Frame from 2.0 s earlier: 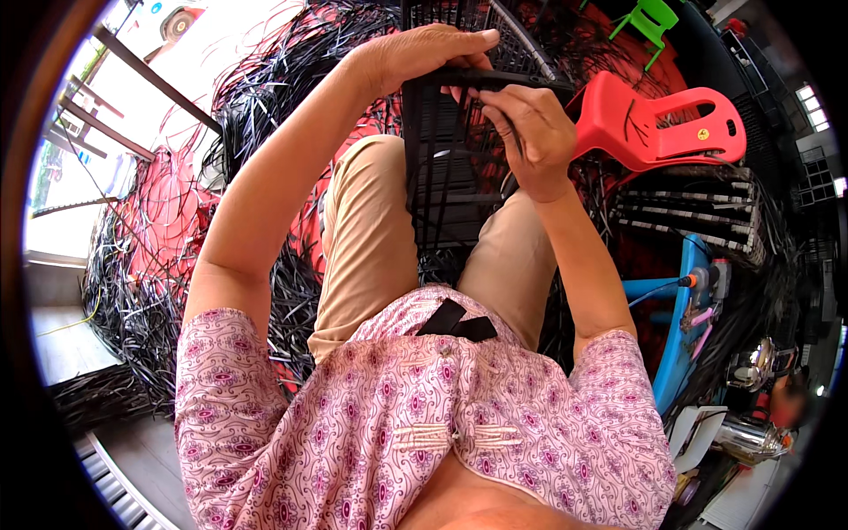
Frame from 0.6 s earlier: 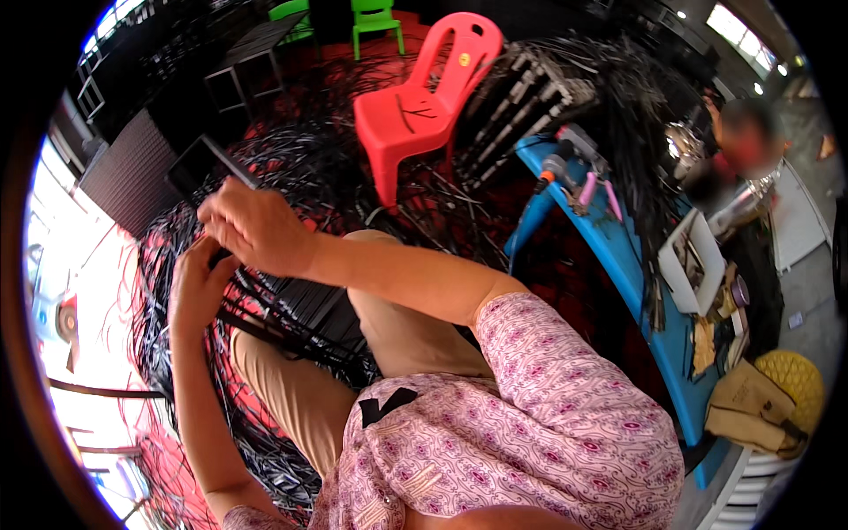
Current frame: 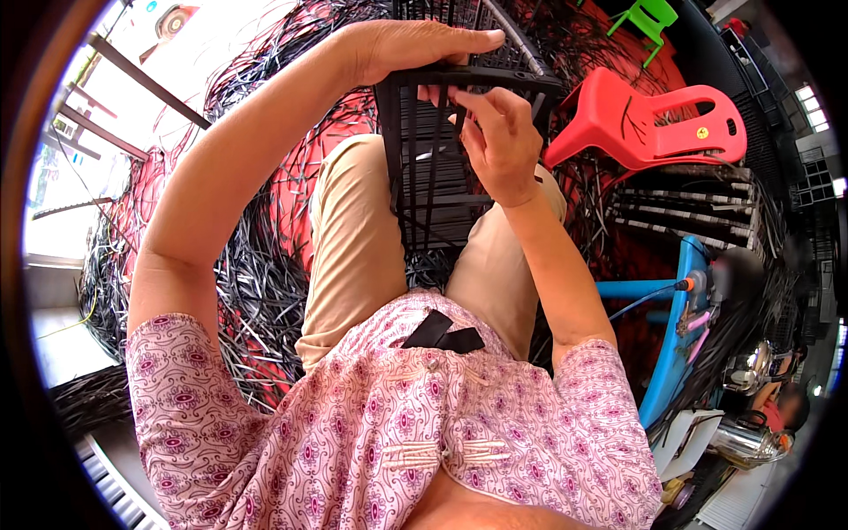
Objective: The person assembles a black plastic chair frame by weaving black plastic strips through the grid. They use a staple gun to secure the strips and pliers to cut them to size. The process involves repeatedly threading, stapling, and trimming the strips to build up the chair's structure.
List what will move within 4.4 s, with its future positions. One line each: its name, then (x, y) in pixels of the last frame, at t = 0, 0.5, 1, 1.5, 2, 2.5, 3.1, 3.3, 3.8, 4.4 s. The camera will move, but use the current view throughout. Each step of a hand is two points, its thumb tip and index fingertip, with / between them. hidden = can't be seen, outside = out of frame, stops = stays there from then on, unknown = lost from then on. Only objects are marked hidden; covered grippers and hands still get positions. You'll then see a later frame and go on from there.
black woven chair frame: (453, 139) (444, 142) (449, 154) (470, 129) (465, 127) (467, 132) (468, 122) (472, 125) (464, 130) (447, 125)
grey pneumatic staple gun: (706, 282) (706, 282) (706, 282) (709, 284) (708, 287) (708, 287) (703, 279) (710, 288) (743, 358) (518, 209)
pink-handled cutting pliers: (700, 329) (700, 329) (700, 329) (700, 329) (708, 322) (720, 345) (696, 366) stops
black plastic strip: (448, 99) (488, 54) (453, 38) (417, 23) (407, 13) (414, 10) (420, 1) (422, 7) (445, 12) (473, 19)
left hand: (507, 38)/(459, 90) (478, 37)/(460, 83) (435, 63)/(432, 57) (432, 58)/(434, 49) (420, 55)/(428, 47) (426, 51)/(406, 56) (436, 54)/(410, 56) (430, 55)/(405, 57) (463, 53)/(429, 53) (479, 52)/(442, 56)
right hand: (467, 119)/(463, 98) (476, 62)/(488, 57) (460, 50)/(494, 19) (717, 252)/(734, 266) (695, 308)/(704, 317) (710, 346)/(723, 351) (694, 263)/(708, 273) (704, 275)/(711, 280) (731, 369)/(757, 356) (532, 246)/(551, 192)

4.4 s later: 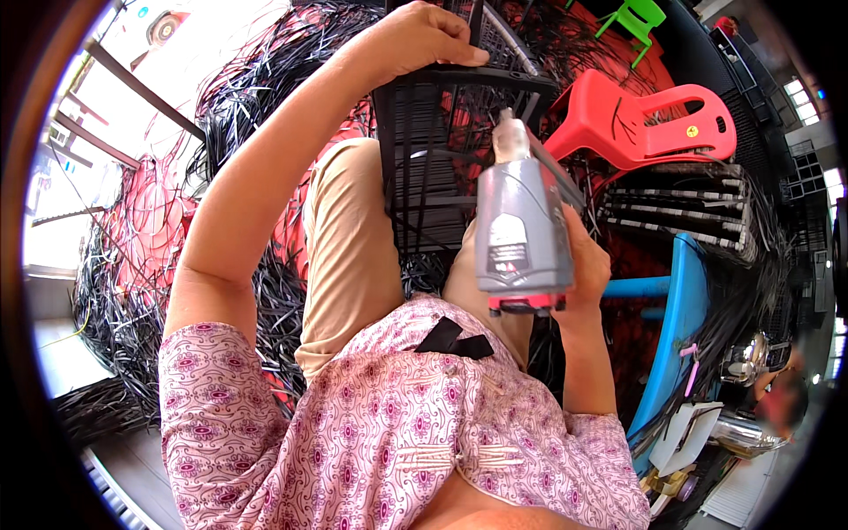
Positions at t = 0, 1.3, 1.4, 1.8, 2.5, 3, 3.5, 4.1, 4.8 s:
black woven chair frame: (448, 132) (426, 131) (426, 136) (436, 128) (459, 120) (463, 126) (479, 135) (446, 134) (446, 134)
grey pneumatic staple gun: (523, 219) (482, 181) (489, 180) (624, 203) (703, 291) stops
pink-handled cutting pliers: (692, 360) (692, 360) (692, 360) (692, 360) (692, 360) (692, 363) (718, 370) (608, 233) (553, 126)
black plastic strip: (476, 24) (467, 25) (481, 28) (396, 5) (400, 9) (401, 23) (439, 53) (461, 41) (484, 31)
left hand: (481, 57)/(443, 62) (478, 59)/(439, 65) (480, 58)/(442, 63) (408, 50)/(384, 60) (404, 44)/(384, 50) (416, 69)/(411, 63) (447, 64)/(453, 50) (574, 217)/(572, 186) (489, 53)/(477, 27)
right hand: (539, 255)/(555, 200) (490, 211)/(508, 166) (487, 220)/(509, 171) (583, 251)/(618, 221) (699, 269)/(702, 278) (684, 343)/(686, 350) (714, 363)/(715, 366) (610, 284)/(580, 215) (532, 158)/(566, 107)

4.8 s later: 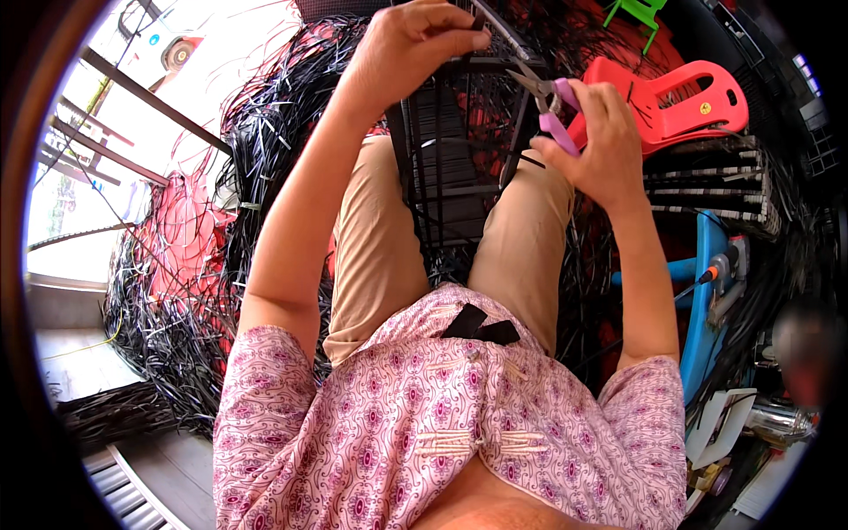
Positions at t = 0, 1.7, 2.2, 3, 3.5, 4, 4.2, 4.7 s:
black woven chair frame: (453, 126) (449, 184) (445, 137) (439, 69) (445, 91) (444, 129) (449, 141) (443, 175)
pink-handled cutting pliers: (554, 106) hidden (725, 341) stops
black plastic strip: hidden hidden hidden (437, 227) (434, 237) (502, 262) (456, 169) (476, 99)
left hand: (485, 46)/(473, 24) (476, 54)/(444, 37) unknown
right hand: (542, 142)/(568, 89) (742, 270)/(770, 284) (464, 208)/(469, 194) (441, 229)/(450, 207) (453, 253)/(441, 258) (472, 246)/(461, 228) (486, 185)/(487, 180) (467, 88)/(469, 93)

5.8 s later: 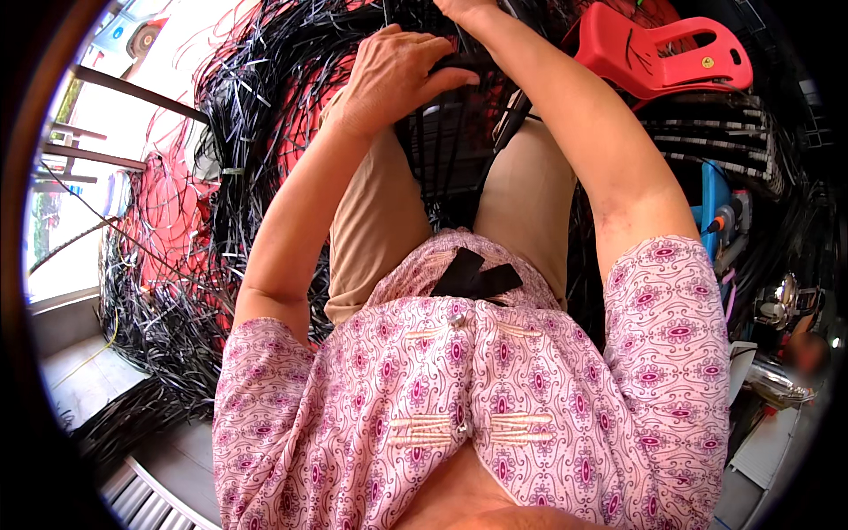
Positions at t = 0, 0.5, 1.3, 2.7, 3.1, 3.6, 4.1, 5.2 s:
black plastic strip: (438, 26) (421, 28) (455, 96) (465, 57) (495, 29) (465, 99) (470, 44) (502, 89)
left hand: (472, 86)/(442, 61) (469, 83)/(459, 51) (454, 82)/(449, 71) (474, 83)/(458, 50) (477, 80)/(463, 55) (473, 84)/(474, 78) (467, 81)/(454, 55) (486, 75)/(475, 80)
right hand: outside (415, 11)/(418, 18) (453, 102)/(449, 97) (459, 39)/(464, 42) (496, 13)/(499, 10) (492, 107)/(485, 97) (477, 49)/(483, 44) (525, 80)/(531, 73)

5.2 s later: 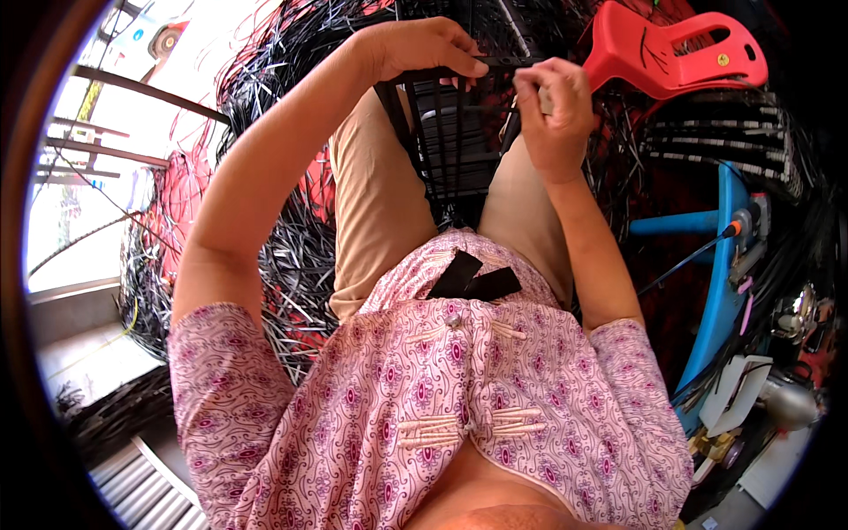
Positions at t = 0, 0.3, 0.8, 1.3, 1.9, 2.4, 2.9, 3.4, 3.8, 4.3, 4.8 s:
black woven chair frame: (461, 113) (449, 118) (446, 110) (450, 107) (463, 103) (479, 100) (501, 73) (498, 66) (465, 82) (457, 99) (448, 85)
grey pneumatic staple gun: (747, 232) (747, 232) (747, 232) (747, 232) (747, 232) (747, 232) (747, 232) (747, 219) (775, 256) (657, 193) (505, 170)
black plastic strip: (501, 86) (467, 88) (470, 80) (480, 59) (480, 59) (488, 51) (458, 28) (449, 28) (423, 13) (402, 17) (405, 16)
left hand: (484, 72)/(477, 78) (489, 62)/(481, 80) (487, 58)/(479, 75) (473, 63)/(478, 51) (466, 61)/(471, 53) (471, 68)/(476, 53) (434, 71)/(449, 36) (426, 72)/(436, 39) (422, 72)/(435, 31) (433, 72)/(437, 23) (435, 75)/(442, 25)
right hand: (523, 76)/(527, 69) (489, 89)/(493, 80) (486, 79)/(493, 73) (482, 67)/(498, 56) (482, 71)/(495, 58) (488, 77)/(505, 51) (739, 160)/(763, 168) (735, 207)/(749, 215) (775, 243)/(789, 241) (649, 210)/(684, 175) (543, 172)/(527, 133)

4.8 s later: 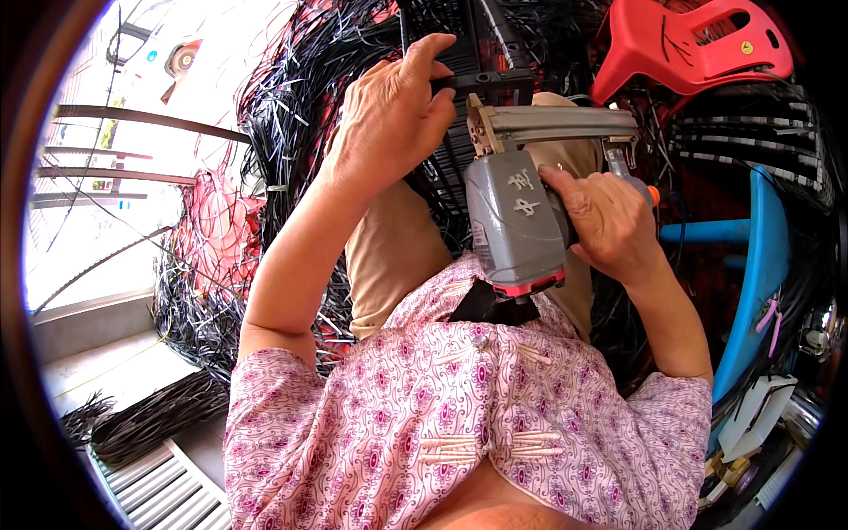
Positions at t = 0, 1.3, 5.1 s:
grey pneumatic staple gun: (527, 199) (534, 197) (771, 266)
left hand: (446, 97)/(446, 39) (383, 47)/outside unknown
right hand: (569, 200)/(550, 161) (577, 207)/(563, 163) (481, 205)/(504, 194)

